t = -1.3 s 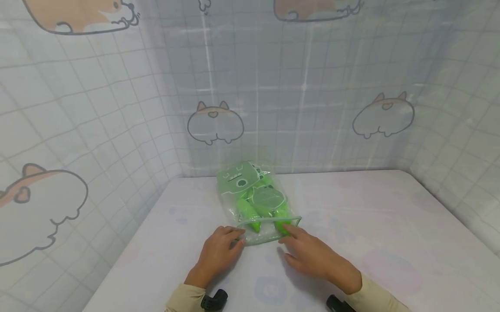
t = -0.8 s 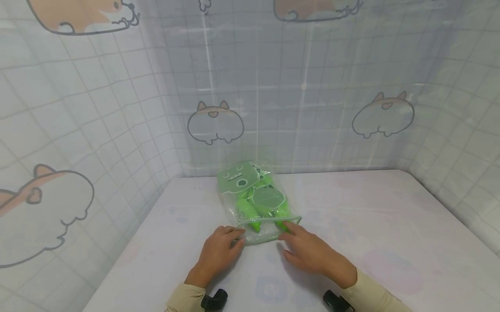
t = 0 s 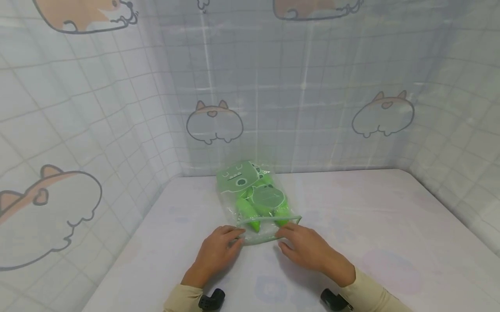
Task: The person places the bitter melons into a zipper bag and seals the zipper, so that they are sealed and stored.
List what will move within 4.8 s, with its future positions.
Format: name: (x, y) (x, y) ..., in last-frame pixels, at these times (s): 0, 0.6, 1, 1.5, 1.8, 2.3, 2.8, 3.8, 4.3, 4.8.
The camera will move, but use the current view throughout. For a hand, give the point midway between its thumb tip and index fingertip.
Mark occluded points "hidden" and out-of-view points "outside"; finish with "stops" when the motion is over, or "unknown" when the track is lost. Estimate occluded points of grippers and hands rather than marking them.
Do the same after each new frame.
left hand: (236, 238) (229, 247) (225, 246) (223, 249) (222, 248) (222, 246) (221, 246) (219, 244) stops
right hand: (271, 243) (264, 240) (261, 239) (251, 233) (245, 231) (236, 233) (233, 237) (228, 240) (224, 240) (223, 240)

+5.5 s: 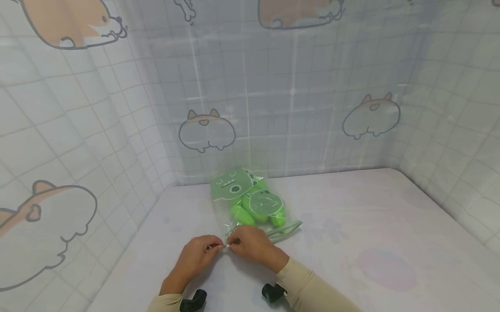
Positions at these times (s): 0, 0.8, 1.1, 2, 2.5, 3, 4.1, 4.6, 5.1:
right hand: (221, 249) (229, 246) (230, 246) (233, 245) (238, 244) (244, 242) (252, 241) (257, 240) (264, 236)

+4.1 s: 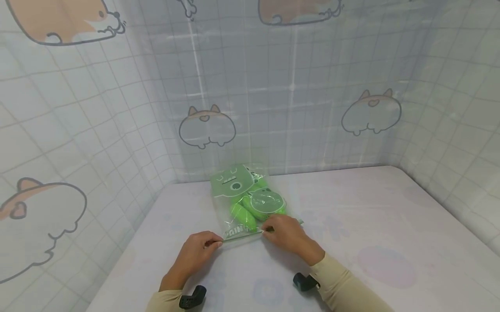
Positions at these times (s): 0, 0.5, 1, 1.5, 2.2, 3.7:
right hand: (256, 234) (260, 232) (267, 229) (269, 228) (276, 227) unknown

